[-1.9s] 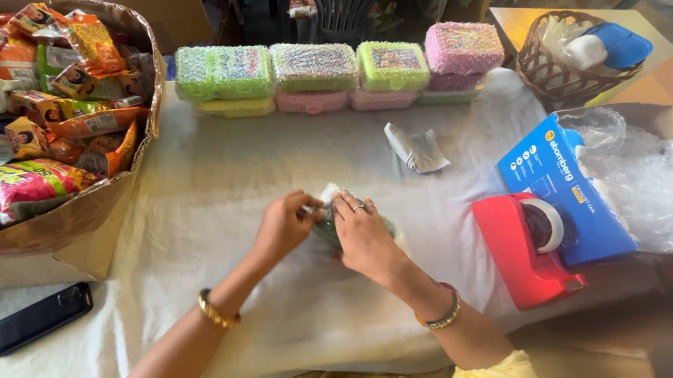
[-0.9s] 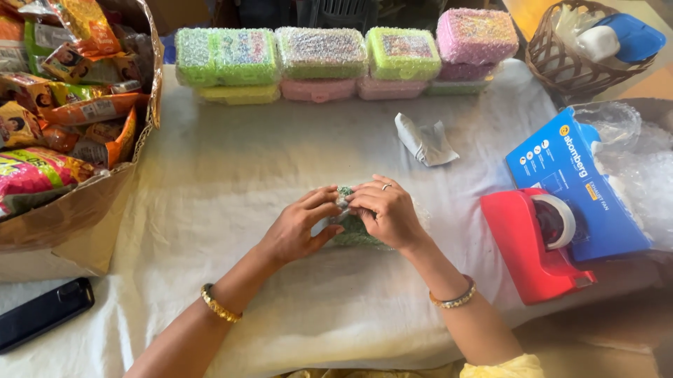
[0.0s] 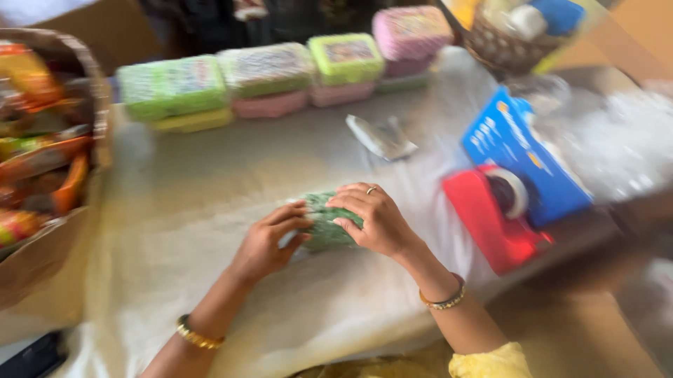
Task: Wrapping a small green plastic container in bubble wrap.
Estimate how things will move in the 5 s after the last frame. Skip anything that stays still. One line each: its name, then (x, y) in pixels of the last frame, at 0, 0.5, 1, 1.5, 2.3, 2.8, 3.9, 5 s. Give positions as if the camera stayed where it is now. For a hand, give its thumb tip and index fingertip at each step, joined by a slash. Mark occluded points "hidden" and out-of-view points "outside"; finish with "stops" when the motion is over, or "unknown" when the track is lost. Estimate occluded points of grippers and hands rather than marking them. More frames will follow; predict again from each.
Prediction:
strip of clear tape: hidden hidden (549, 225) (537, 267) (306, 199) (308, 203) hidden hidden
right hand: (337, 221)/(332, 207) (558, 220)/(556, 214) (567, 230)/(561, 230) (544, 271)/(551, 278) (313, 210)/(304, 192) (322, 211)/(311, 189) (418, 200)/(428, 183) (586, 231)/(578, 231)

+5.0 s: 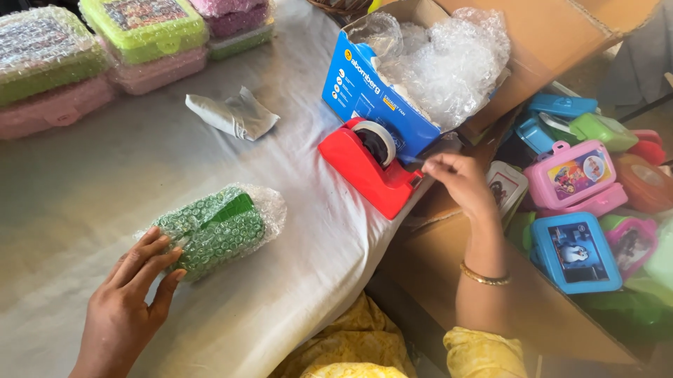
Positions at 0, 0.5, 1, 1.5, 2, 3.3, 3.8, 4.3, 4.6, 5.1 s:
green container in bubble wrap: (213, 230) (202, 231) (196, 241) (204, 244) (200, 237) (190, 245) (181, 239) (179, 240) (178, 241) (176, 244)
strip of clear tape: (416, 166) (412, 201) (152, 218) (155, 225) hidden hidden hidden hidden hidden hidden
left hand: (179, 269)/(179, 254) (168, 271)/(166, 251) (164, 274)/(159, 257) (167, 276)/(164, 258) (168, 275)/(164, 258) (148, 209)/(124, 201) (122, 200)/(106, 175) (135, 197)/(77, 171) (99, 197)/(70, 170) (103, 184)/(85, 164)
right hand: (428, 167)/(423, 168) (420, 201)/(416, 196) (163, 233)/(145, 209) (170, 225)/(138, 201) (184, 200)/(185, 166) (157, 206)/(158, 200) (149, 197)/(159, 192) (154, 208)/(149, 200) (148, 195)/(154, 190) (146, 212)/(141, 211)

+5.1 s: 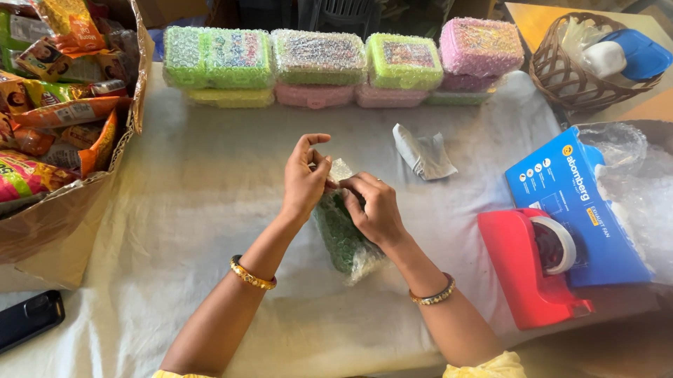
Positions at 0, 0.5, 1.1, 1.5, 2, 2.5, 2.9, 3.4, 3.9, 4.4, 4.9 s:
green container in bubble wrap: (347, 226) (344, 228) (342, 227) (342, 227) (343, 227) (340, 226) (340, 228) (340, 231) (340, 230) (364, 219) (385, 201)
left hand: (330, 157)/(328, 138) (336, 159)/(330, 139) (328, 153)/(336, 144) (320, 173)/(330, 163) (327, 159)/(331, 158) (322, 180)/(337, 166) (329, 178)/(335, 157) (323, 182)/(339, 160) (301, 173)/(309, 160) (333, 182)/(349, 161) (364, 198)/(376, 158)
right hand: (345, 191)/(343, 188) (329, 192)/(346, 191) (336, 186)/(346, 190) (336, 188)/(346, 191) (338, 188)/(348, 190) (337, 193)/(345, 195) (335, 197)/(343, 197) (332, 201)/(340, 201) (333, 198)/(342, 199) (373, 189)/(377, 195) (392, 171)/(385, 167)

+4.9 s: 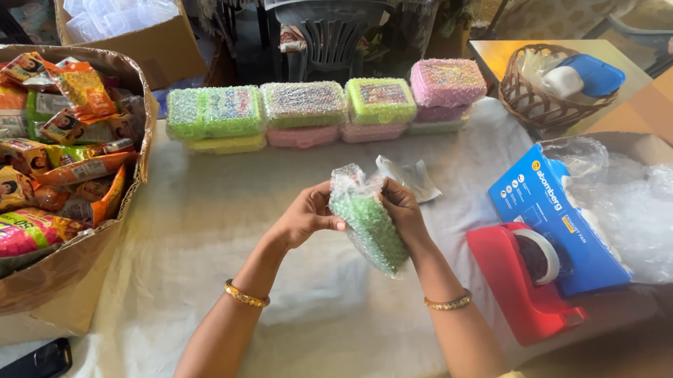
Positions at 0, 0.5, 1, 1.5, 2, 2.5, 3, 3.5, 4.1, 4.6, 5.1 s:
green container in bubble wrap: (369, 225) (368, 229) (372, 234) (354, 210) (349, 217) stops
left hand: (346, 223)/(357, 185) (361, 250)/(372, 183) (369, 263)/(380, 179) (365, 226)/(340, 142) (338, 205)/(347, 180) (340, 205)/(338, 176) (326, 205)/(325, 172) (327, 200)/(337, 186) (328, 216)/(344, 179) (342, 206)/(351, 177) (342, 203)/(334, 177)
right hand: (374, 196)/(367, 193) (376, 208)/(366, 196) (374, 216)/(378, 212) (360, 221)/(365, 178) (356, 226)/(357, 190) (357, 219)/(356, 185) (358, 217)/(359, 188) (354, 219)/(356, 177) (355, 220)/(357, 184) (351, 218)/(348, 203) (352, 217)/(361, 207)

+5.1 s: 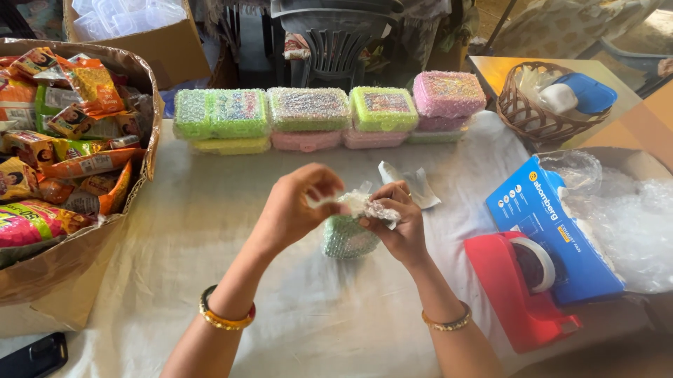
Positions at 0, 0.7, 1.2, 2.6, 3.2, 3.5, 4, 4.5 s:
left hand: (350, 209)/(342, 184) (354, 215)/(356, 202) (367, 215)/(361, 200) (345, 193)/(347, 184) (357, 199)/(355, 191) (360, 196)/(353, 191) (355, 193)/(349, 193) (354, 220)/(342, 199)
right hand: (357, 223)/(366, 214) (358, 222)/(364, 211) (375, 212)/(387, 185) (317, 304)/(327, 309) (326, 239)/(344, 238) (336, 225)/(363, 219) (363, 213)/(376, 190) (369, 207)/(378, 204)

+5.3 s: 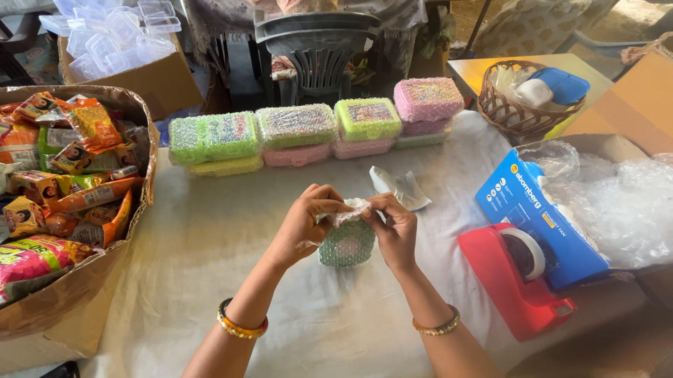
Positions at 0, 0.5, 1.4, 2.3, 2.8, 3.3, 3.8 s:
green container in bubble wrap: (347, 235) (345, 240) (344, 246) (337, 234) (337, 236) stops
left hand: (323, 229)/(355, 210) (343, 222)/(353, 203) (349, 242)/(345, 222) (342, 264)/(337, 249) (342, 266)/(342, 235) (339, 262)/(339, 250) (324, 275)/(326, 269)
right hand: (361, 212)/(362, 208) (343, 238)/(351, 213) (357, 221)/(363, 217) (346, 246)/(354, 244) (348, 248)/(357, 247) (341, 251)/(351, 249) (338, 271)/(340, 267)

